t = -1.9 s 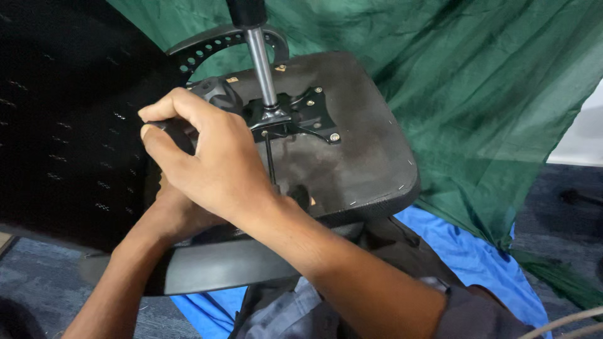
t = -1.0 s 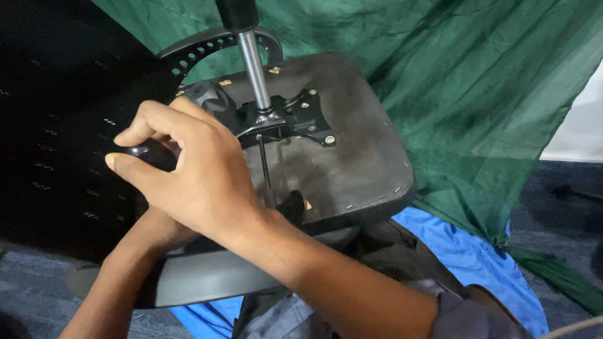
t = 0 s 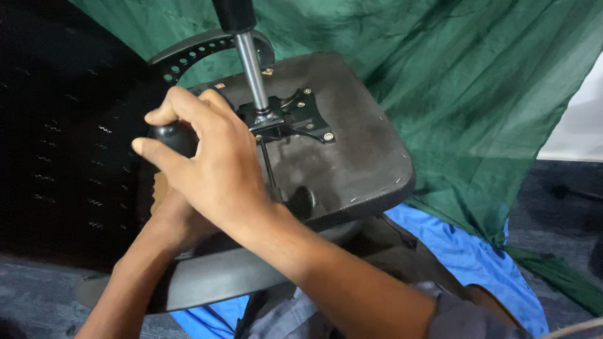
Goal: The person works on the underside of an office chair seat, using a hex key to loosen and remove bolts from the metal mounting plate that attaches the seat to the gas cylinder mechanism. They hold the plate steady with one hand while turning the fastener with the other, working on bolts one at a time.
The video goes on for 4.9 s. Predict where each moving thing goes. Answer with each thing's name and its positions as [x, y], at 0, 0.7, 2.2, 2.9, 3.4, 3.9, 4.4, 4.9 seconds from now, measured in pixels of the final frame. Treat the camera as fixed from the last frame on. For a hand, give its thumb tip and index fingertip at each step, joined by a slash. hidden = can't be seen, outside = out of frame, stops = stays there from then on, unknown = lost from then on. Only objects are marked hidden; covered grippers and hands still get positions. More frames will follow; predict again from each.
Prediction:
black-handled screwdriver: [179, 142] [175, 140] [173, 137] [176, 133] [170, 141] [168, 151] [161, 149] [172, 142]
left hand: [244, 197]/[232, 147] [226, 217]/[225, 213] [232, 220]/[227, 199] [232, 225]/[232, 202] [234, 221]/[229, 201] [238, 202]/[235, 162] [233, 199]/[231, 164] [227, 194]/[218, 169]
right hand: [143, 150]/[161, 124] [152, 155]/[159, 137] [143, 145]/[136, 120] [144, 140]/[139, 114] [135, 152]/[129, 127] [122, 153]/[133, 130] [129, 156]/[142, 128] [146, 146]/[155, 116]

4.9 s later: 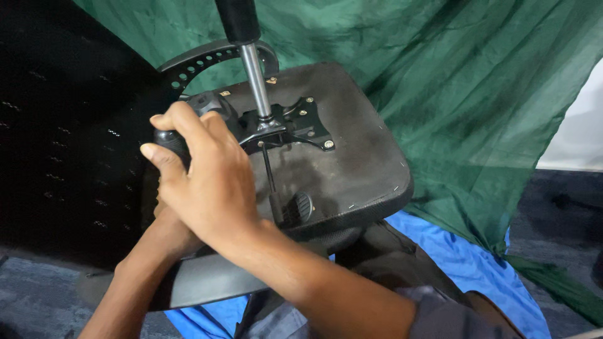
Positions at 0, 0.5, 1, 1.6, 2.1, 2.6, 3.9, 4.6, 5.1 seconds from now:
black-handled screwdriver: [175, 147] [211, 111] [213, 119] [188, 134] [190, 133] [187, 135] [184, 107] stops
left hand: [227, 199]/[218, 174] [218, 231]/[211, 227] [210, 199]/[200, 180] [221, 176]/[215, 178] [220, 180]/[217, 173] [220, 179]/[218, 174] [220, 179]/[217, 170] [213, 183]/[213, 173] [221, 186]/[212, 177]
right hand: [150, 151]/[159, 122] [183, 71]/[196, 45] [194, 95]/[194, 68] [166, 106]/[146, 86] [171, 108]/[149, 85] [166, 108]/[150, 84] [147, 101]/[164, 95] [147, 104]/[157, 100] [145, 107]/[165, 102]

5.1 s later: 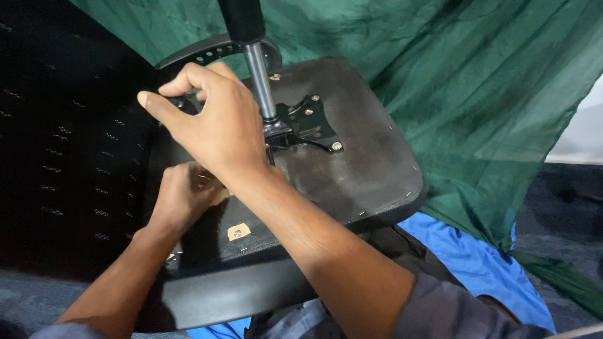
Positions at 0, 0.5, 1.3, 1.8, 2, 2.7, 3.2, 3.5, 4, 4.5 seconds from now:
black-handled screwdriver: [187, 107] [196, 105] [193, 99] [184, 102] [181, 114] [192, 105] [192, 106] [192, 100] [192, 100] [197, 97]
right hand: [153, 105]/[172, 100] [158, 102]/[179, 95] [165, 89]/[164, 61] [155, 90]/[155, 70] [151, 105]/[154, 91] [160, 100]/[169, 88] [158, 100]/[169, 89] [178, 103]/[172, 87] [168, 95]/[168, 76] [175, 89]/[172, 72]

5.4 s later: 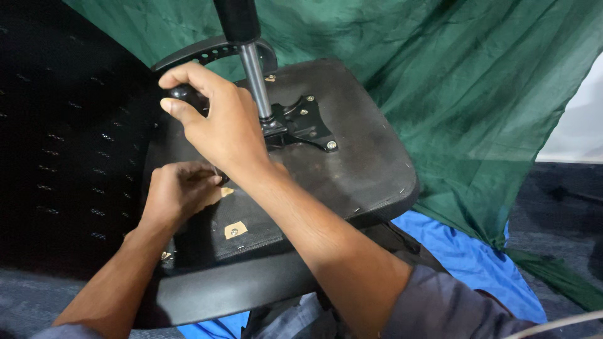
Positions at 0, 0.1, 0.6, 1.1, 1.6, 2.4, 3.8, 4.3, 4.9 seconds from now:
black-handled screwdriver: [193, 104] [194, 104] [194, 105] [186, 106] [181, 107] [194, 103] [195, 97] [195, 108] [192, 100]
left hand: [215, 182]/[215, 171] [216, 178]/[214, 170] [216, 171]/[213, 165] [218, 181]/[216, 172] [226, 179]/[211, 169] [224, 179]/[214, 172] [221, 187]/[210, 178] [219, 186]/[213, 180] [211, 170]/[209, 163]
right hand: [160, 100]/[162, 77] [161, 102]/[163, 73] [162, 99]/[173, 78] [152, 106]/[168, 86] [157, 105]/[156, 84] [164, 95]/[172, 83] [170, 84]/[168, 62] [168, 107]/[179, 87] [161, 97]/[172, 74]

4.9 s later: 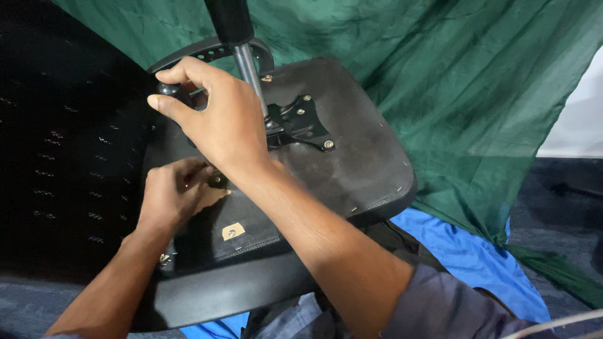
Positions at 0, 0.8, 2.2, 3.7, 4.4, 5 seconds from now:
black-handled screwdriver: [184, 102] [181, 106] [175, 114] [172, 117] [175, 106] [177, 106]
left hand: [207, 172]/[205, 164] [208, 174]/[211, 167] [214, 185]/[208, 178] [215, 177]/[212, 171] [215, 185]/[204, 175] [213, 189]/[204, 187]
right hand: [152, 100]/[162, 77] [146, 108]/[170, 99] [156, 115]/[151, 96] [142, 112]/[144, 99] [160, 107]/[160, 92] [168, 111]/[161, 89]

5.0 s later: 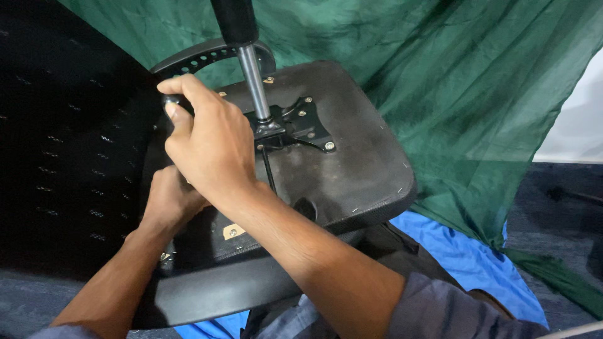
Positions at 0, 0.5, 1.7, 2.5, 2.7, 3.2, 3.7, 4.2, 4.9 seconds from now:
black-handled screwdriver: [181, 106] [179, 111] [176, 121] [176, 116] [182, 113] [173, 110] [175, 120] [173, 122] [183, 115]
left hand: [215, 190]/[205, 188] [213, 185]/[207, 180] [220, 183]/[213, 170] [217, 182]/[210, 170] [215, 181]/[208, 169] [216, 182]/[210, 169] [217, 180]/[211, 167] [220, 177]/[211, 155] [212, 185]/[207, 175]
right hand: [172, 111]/[166, 89] [156, 104]/[156, 95] [141, 112]/[153, 105] [151, 113]/[151, 94] [164, 108]/[162, 92] [154, 110]/[148, 82] [145, 113]/[147, 99] [144, 120]/[152, 104] [166, 112]/[162, 96]

